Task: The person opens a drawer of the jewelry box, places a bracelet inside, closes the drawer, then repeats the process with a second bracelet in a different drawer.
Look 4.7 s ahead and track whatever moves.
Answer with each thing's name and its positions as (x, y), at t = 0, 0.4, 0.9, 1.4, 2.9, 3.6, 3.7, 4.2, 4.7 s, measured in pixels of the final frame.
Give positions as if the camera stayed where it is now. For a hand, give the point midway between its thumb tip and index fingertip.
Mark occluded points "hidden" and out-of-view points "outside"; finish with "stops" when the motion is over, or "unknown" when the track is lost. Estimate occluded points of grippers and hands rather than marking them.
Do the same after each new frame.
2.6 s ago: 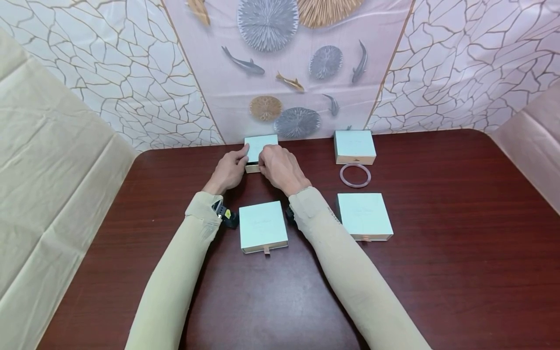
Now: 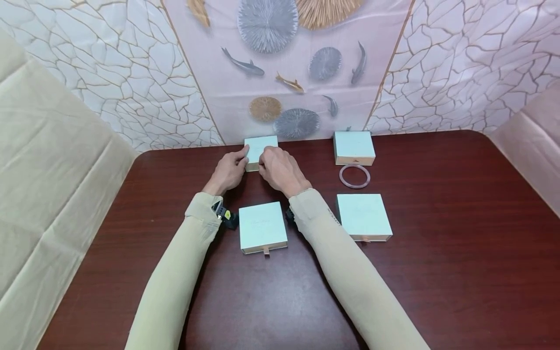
left hand: (254, 151) (253, 150) (252, 143) (271, 138) (334, 147) (346, 144) (347, 144) (346, 143) (343, 149)
right hand: (267, 169) (267, 171) (273, 169) (289, 166) (340, 178) (361, 168) (363, 168) (369, 163) (364, 163)

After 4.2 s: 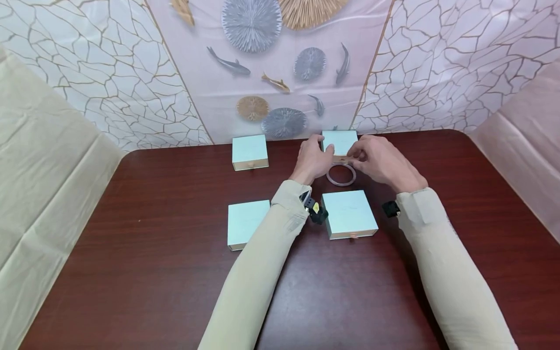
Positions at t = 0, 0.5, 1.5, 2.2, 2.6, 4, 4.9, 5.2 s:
left hand: (332, 142) (329, 148) (334, 155) (332, 152) (333, 153) (329, 147) stops

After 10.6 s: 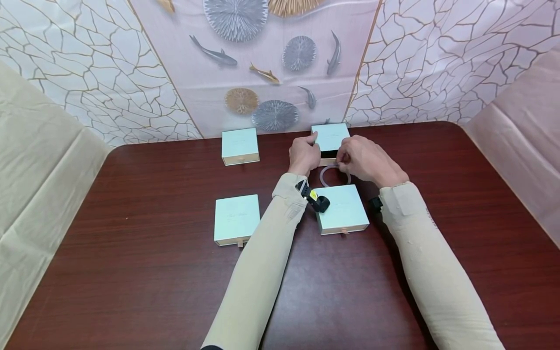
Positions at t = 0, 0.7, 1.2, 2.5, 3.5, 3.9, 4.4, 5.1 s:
right hand: (348, 165) (349, 168) (350, 169) (349, 171) (348, 172) stops

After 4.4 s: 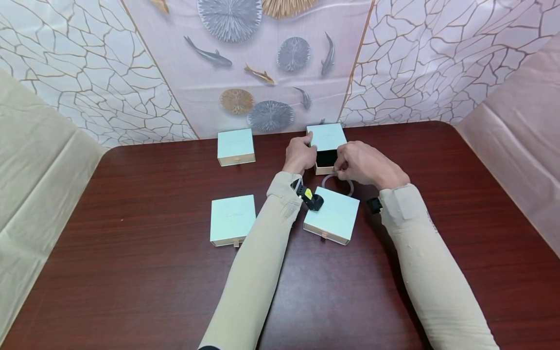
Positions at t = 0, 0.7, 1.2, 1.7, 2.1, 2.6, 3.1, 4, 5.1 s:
right hand: (344, 173) (345, 176) (345, 174) (347, 181) (352, 188) (352, 195) (355, 199) stops

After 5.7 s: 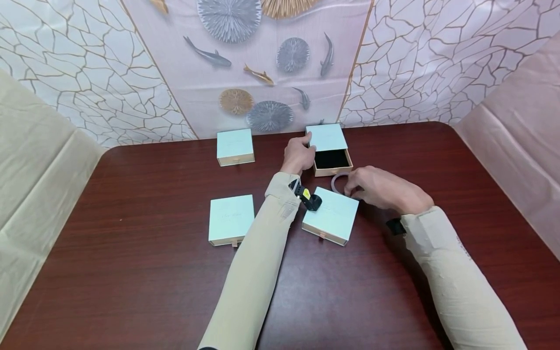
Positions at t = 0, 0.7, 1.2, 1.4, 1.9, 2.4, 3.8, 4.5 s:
pale lavender bangle bracelet: (347, 185) (344, 184) (343, 183) (343, 182) (342, 179) (339, 174) (334, 166) (329, 164)
right hand: (357, 199) (356, 198) (356, 198) (357, 197) (356, 195) (352, 190) (345, 177) (342, 174)

